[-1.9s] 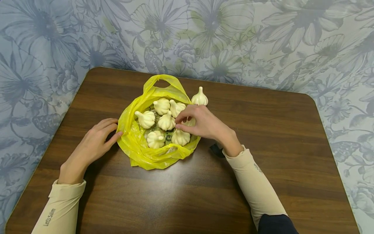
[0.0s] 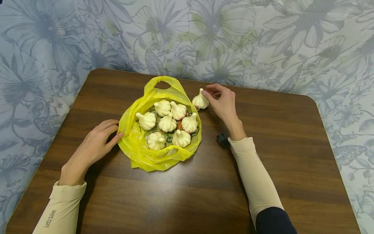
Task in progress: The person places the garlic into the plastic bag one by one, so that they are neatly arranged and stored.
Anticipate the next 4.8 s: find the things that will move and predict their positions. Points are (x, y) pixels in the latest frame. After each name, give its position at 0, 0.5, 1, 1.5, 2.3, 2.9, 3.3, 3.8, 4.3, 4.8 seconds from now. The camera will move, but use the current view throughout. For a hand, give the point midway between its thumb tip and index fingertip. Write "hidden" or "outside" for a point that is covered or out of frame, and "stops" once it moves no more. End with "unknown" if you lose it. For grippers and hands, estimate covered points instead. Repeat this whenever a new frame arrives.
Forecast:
white garlic bulb: (200, 101) (201, 101) (200, 101) (201, 101) (199, 96) (185, 98) (173, 102) (159, 110) (153, 119) (146, 128)
right hand: (204, 88) (201, 88) (201, 89) (201, 90) (202, 83) (185, 84) (173, 88) (157, 97) (148, 108) (139, 118)

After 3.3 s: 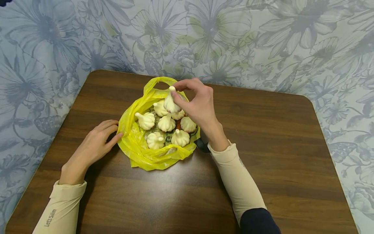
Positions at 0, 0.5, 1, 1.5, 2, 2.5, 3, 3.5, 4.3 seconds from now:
white garlic bulb: (172, 102) (158, 110) (153, 119) (145, 127) (138, 135) stops
right hand: (172, 89) (156, 97) (148, 107) (139, 118) (134, 127) (133, 131) (132, 131) (134, 126) (145, 110)

